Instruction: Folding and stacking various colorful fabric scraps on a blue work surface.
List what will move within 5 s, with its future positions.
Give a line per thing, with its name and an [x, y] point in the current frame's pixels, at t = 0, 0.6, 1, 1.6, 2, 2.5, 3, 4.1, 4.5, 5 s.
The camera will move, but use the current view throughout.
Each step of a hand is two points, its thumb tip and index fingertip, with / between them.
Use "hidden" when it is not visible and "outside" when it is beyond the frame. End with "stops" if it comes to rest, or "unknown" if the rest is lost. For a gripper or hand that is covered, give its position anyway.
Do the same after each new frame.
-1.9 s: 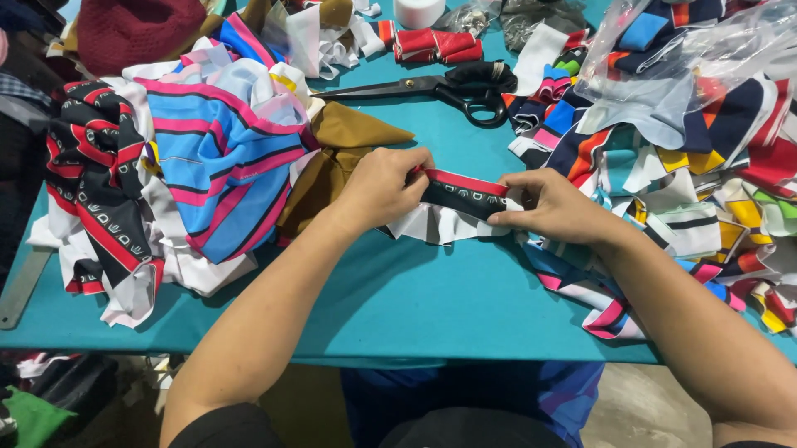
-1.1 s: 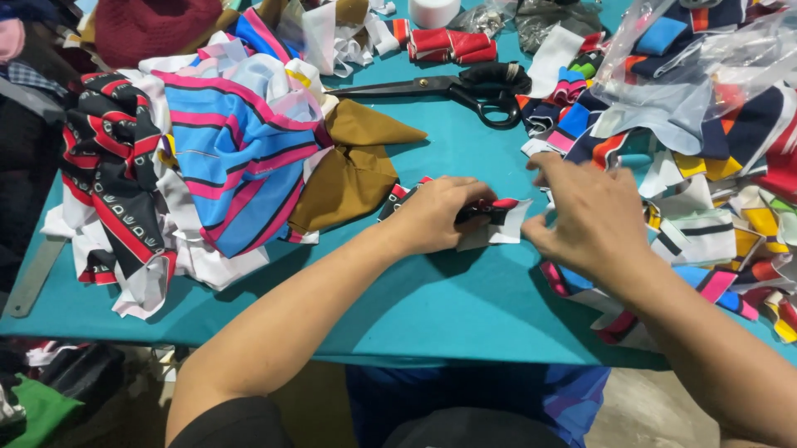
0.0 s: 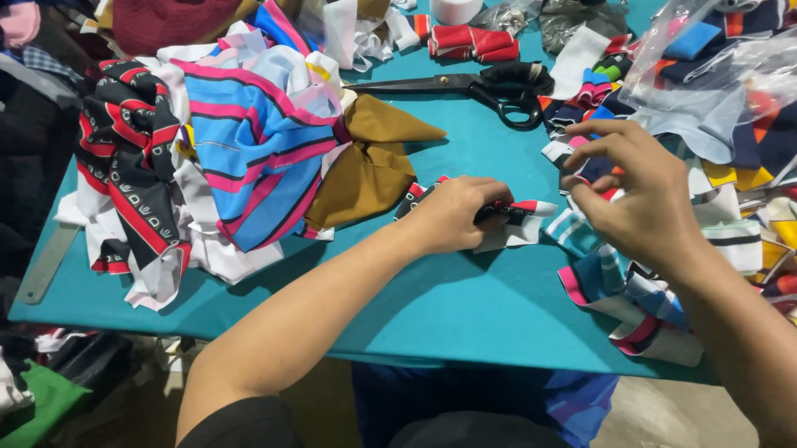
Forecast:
black and red patterned fabric strip: [504, 219] [507, 214] [500, 205] [502, 195] [507, 193] [507, 202] [505, 208] [524, 206] [522, 210] [523, 214]
left hand: [502, 222]/[508, 209] [496, 216]/[510, 199] [497, 203]/[504, 193] [498, 194]/[501, 188] [505, 197]/[494, 185] [522, 201]/[523, 192] [517, 207]/[521, 183] [428, 221]/[431, 226] [428, 201]/[416, 207] [427, 210]/[415, 207]
right hand: [574, 185]/[562, 171] [575, 195]/[554, 168] [591, 215]/[559, 204] [545, 193]/[545, 165] [536, 188]/[536, 180] [535, 190]/[530, 184] [531, 198]/[517, 198] [640, 178]/[644, 182] [629, 207]/[629, 207] [623, 209]/[624, 209]

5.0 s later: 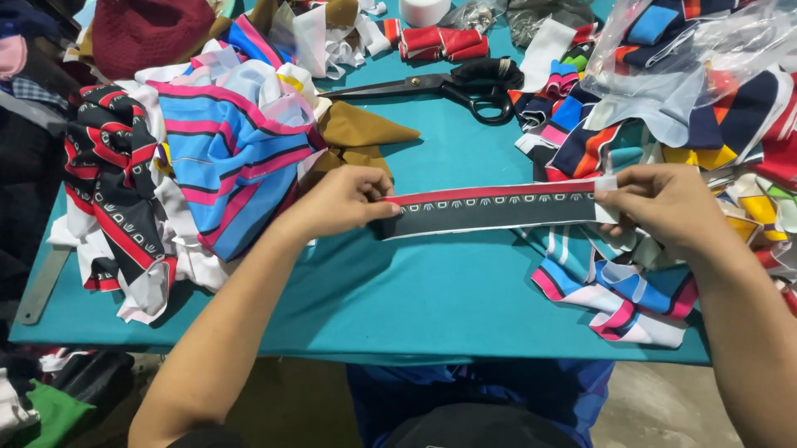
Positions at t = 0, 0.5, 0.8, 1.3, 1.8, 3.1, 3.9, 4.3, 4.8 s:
black and red patterned fabric strip: [496, 208] [506, 210] [521, 200] [507, 204] [443, 211] [462, 207] stops
left hand: [401, 211]/[390, 209] [431, 221]/[443, 190] [501, 260]/[515, 198] [425, 196]/[409, 187] [417, 189]/[405, 189] [431, 197]/[422, 188] [431, 235]/[434, 193] [425, 220]/[430, 188] [424, 212]/[425, 194]
right hand: [595, 197]/[596, 196] [595, 193]/[594, 195] [612, 179]/[612, 182] [601, 170]/[603, 169] [464, 188]/[465, 183] [541, 253]/[573, 272] [540, 178]/[514, 150] [502, 198]/[508, 189] [504, 200]/[499, 177]

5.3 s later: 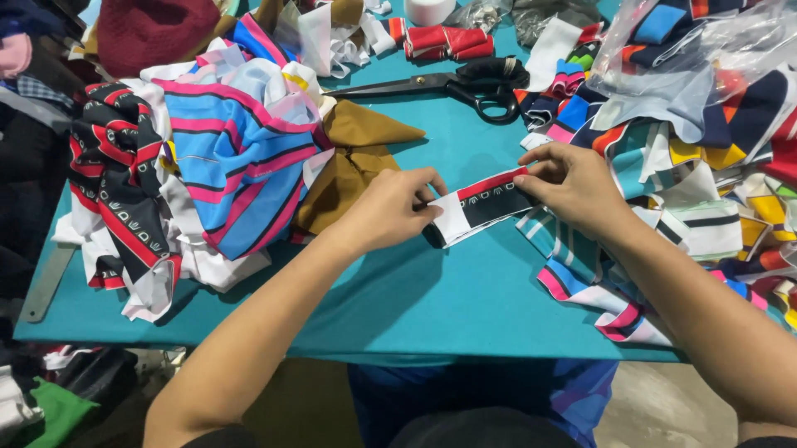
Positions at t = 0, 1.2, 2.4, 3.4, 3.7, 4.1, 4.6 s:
black and red patterned fabric strip: [479, 205] [516, 184] [488, 219] [488, 216] [484, 216] [482, 220] [486, 211]
left hand: [437, 213]/[443, 197] [503, 238]/[507, 210] [467, 213]/[464, 209] [473, 220]/[481, 192] [471, 216]/[483, 196] [486, 202]/[492, 176] [483, 200]/[492, 194]
right hand: [516, 186]/[515, 169] [530, 173]/[532, 136] [510, 211]/[494, 200] [514, 198]/[512, 171] [499, 206]/[507, 195] [493, 200]/[492, 193] [495, 188]/[493, 179]

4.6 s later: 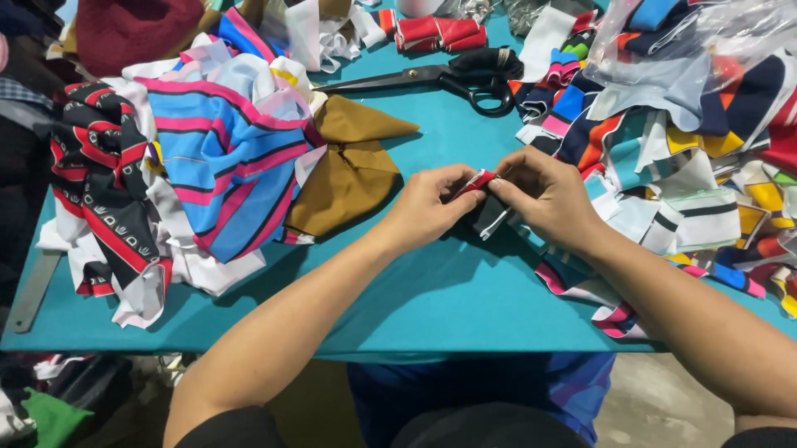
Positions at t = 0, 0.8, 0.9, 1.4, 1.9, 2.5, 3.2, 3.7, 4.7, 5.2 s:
right hand: [491, 182]/[490, 172] [488, 194]/[490, 183] [488, 194]/[488, 184] [486, 190]/[483, 179] [489, 193]/[485, 184] [487, 193]/[484, 184] [489, 190]/[484, 181] [490, 191]/[485, 181] [489, 193]/[482, 186] [490, 196]/[482, 189]

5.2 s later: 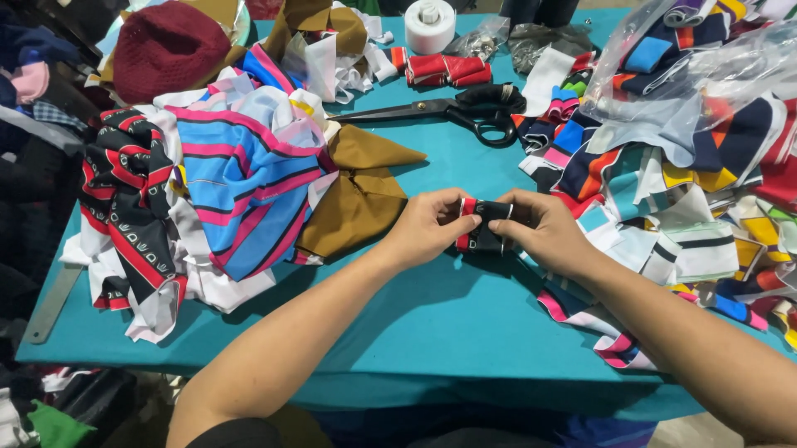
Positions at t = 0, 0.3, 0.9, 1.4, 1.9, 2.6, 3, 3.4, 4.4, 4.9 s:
right hand: [492, 224]/[485, 217] [492, 224]/[486, 217] [492, 222]/[486, 214] [492, 223]/[486, 216] [497, 216]/[489, 209] [494, 214]/[486, 205] [499, 215]/[490, 200] [493, 218]/[486, 206] stops

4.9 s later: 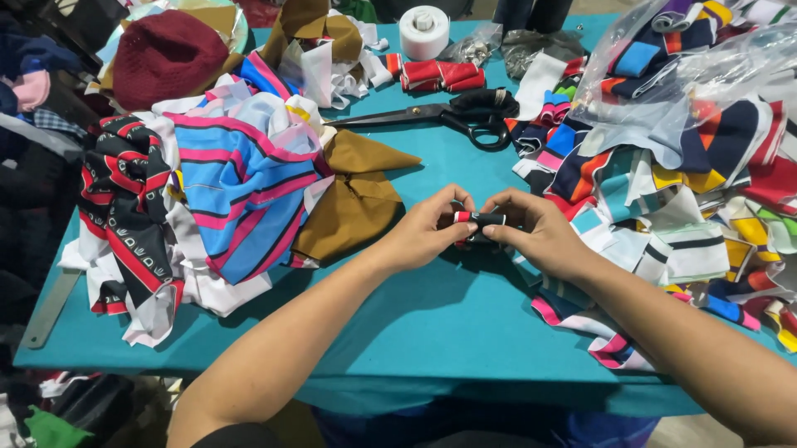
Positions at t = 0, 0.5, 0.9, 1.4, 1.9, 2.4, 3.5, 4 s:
black and red patterned fabric strip: [479, 224] [478, 226] [478, 221] [483, 220] [483, 215] [483, 214] [691, 71] [674, 79]
left hand: [470, 229]/[472, 216] [474, 230]/[470, 217] [476, 233]/[471, 213] [474, 219]/[476, 213] [475, 225]/[475, 208] [475, 223]/[477, 206] [671, 77]/[680, 54] [536, 205]/[545, 182]
right hand: [485, 231]/[479, 211] [487, 234]/[470, 217] [484, 227]/[477, 215] [483, 225]/[479, 210] [482, 224]/[480, 210] [484, 222]/[480, 207] [638, 181]/[625, 176] [579, 167]/[556, 162]

